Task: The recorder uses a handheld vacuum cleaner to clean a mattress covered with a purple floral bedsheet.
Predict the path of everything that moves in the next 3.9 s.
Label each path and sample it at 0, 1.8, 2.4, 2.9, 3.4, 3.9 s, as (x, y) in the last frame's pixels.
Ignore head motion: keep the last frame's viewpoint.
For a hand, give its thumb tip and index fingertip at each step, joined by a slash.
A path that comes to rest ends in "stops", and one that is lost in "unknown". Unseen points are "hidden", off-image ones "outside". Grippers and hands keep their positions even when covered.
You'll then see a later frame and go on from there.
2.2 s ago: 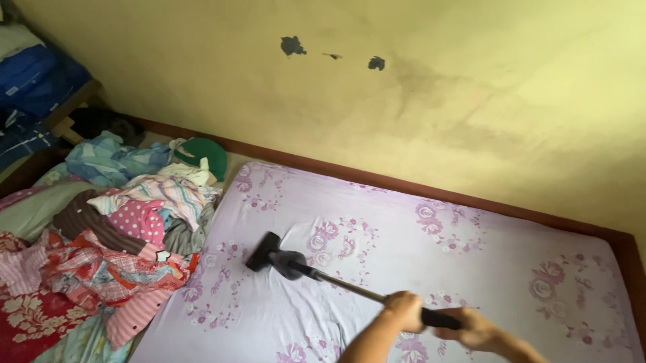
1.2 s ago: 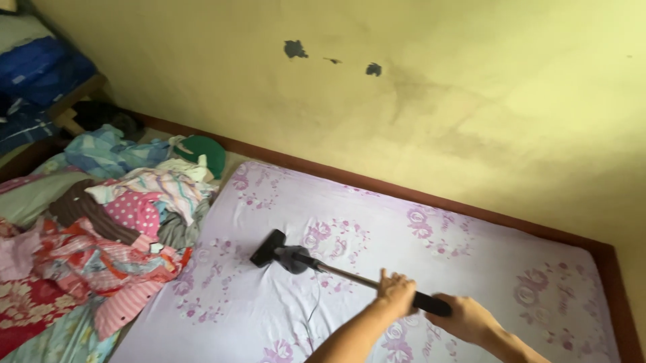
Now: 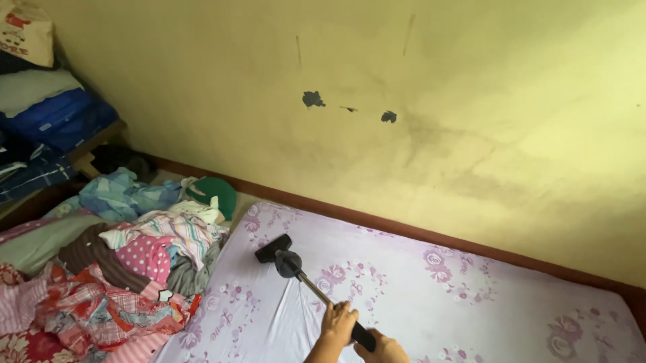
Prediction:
black stick vacuum cleaner: (313, 288) (343, 320) (330, 312) (312, 337) (308, 315) outside
left hand: (353, 332)/(355, 316) outside/(387, 353) outside/(366, 357) outside/(341, 361) outside/(279, 359) outside
right hand: (358, 347)/(365, 331) outside outside outside (322, 359)/outside outside

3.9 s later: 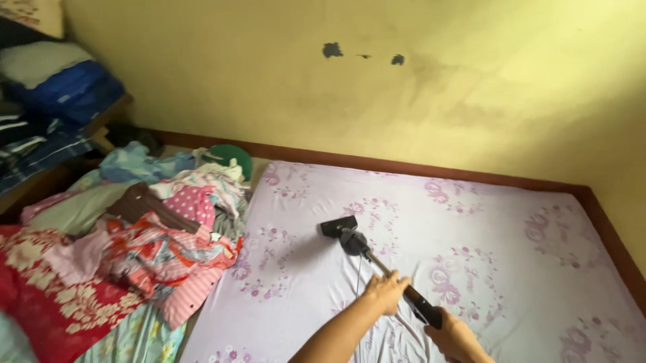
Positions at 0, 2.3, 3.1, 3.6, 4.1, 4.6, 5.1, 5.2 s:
black stick vacuum cleaner: (378, 262) (390, 269) (389, 223) (435, 273) (414, 281) (419, 224) (408, 242) (405, 247)
left hand: (392, 309)/(406, 282) (417, 314)/(434, 292) (370, 294)/(382, 265) (446, 304)/(468, 285) (456, 322)/(480, 298) (401, 300)/(414, 272) (428, 285)/(430, 269) (428, 285)/(428, 269)
right hand: (426, 327)/(431, 312) (422, 334)/(428, 312) (418, 266)/(419, 254) (517, 353)/(517, 331) (459, 360)/(466, 339) (444, 254)/(446, 251) unknown

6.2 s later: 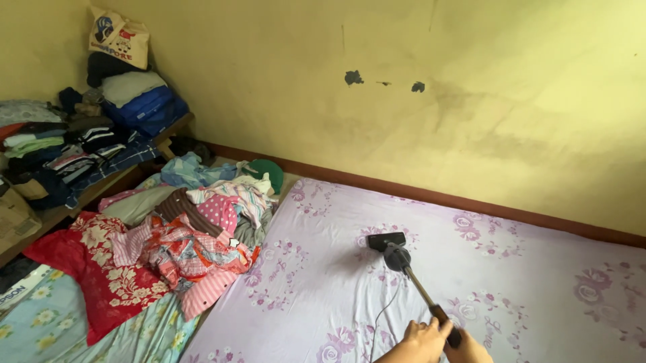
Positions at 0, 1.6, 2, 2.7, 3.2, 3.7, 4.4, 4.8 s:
black stick vacuum cleaner: (417, 284) (424, 310) (420, 292) (424, 295) (413, 280) (391, 245) (394, 294) (398, 279)
left hand: (439, 355)/(448, 321) outside/(452, 333) outside/(450, 339) unknown
right hand: (451, 343)/(460, 345) outside (440, 357)/(451, 346) outside/(455, 349) (422, 333)/(422, 328) (408, 288)/(407, 287) outside unknown

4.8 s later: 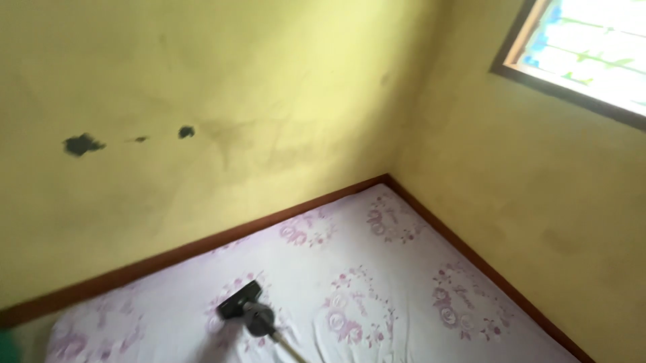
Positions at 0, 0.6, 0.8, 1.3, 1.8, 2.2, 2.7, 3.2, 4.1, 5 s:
black stick vacuum cleaner: (295, 328) (285, 308) (302, 322) outside (308, 357) (278, 312) (300, 331) outside (290, 331) outside

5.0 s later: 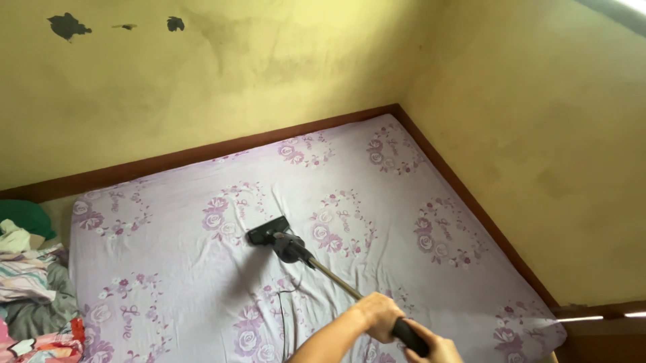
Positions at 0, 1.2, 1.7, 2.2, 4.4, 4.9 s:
black stick vacuum cleaner: (333, 277) (281, 197) (320, 251) (301, 221) (307, 224) (269, 245)
left hand: (391, 340)/(394, 328) (292, 247)/(309, 223) (363, 300)/(361, 293) (325, 260)/(332, 252) (344, 275)/(345, 250) unknown
right hand: (408, 351)/(407, 320) (324, 233)/(323, 218) unknown

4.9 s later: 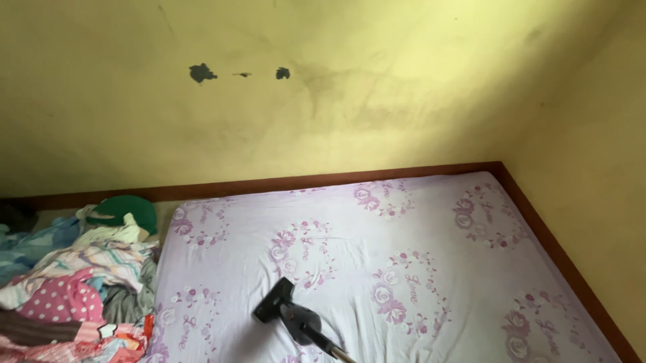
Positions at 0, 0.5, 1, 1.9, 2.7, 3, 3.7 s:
black stick vacuum cleaner: (317, 288) (275, 299) (260, 280) (235, 288) (201, 252) (225, 288) (212, 285)

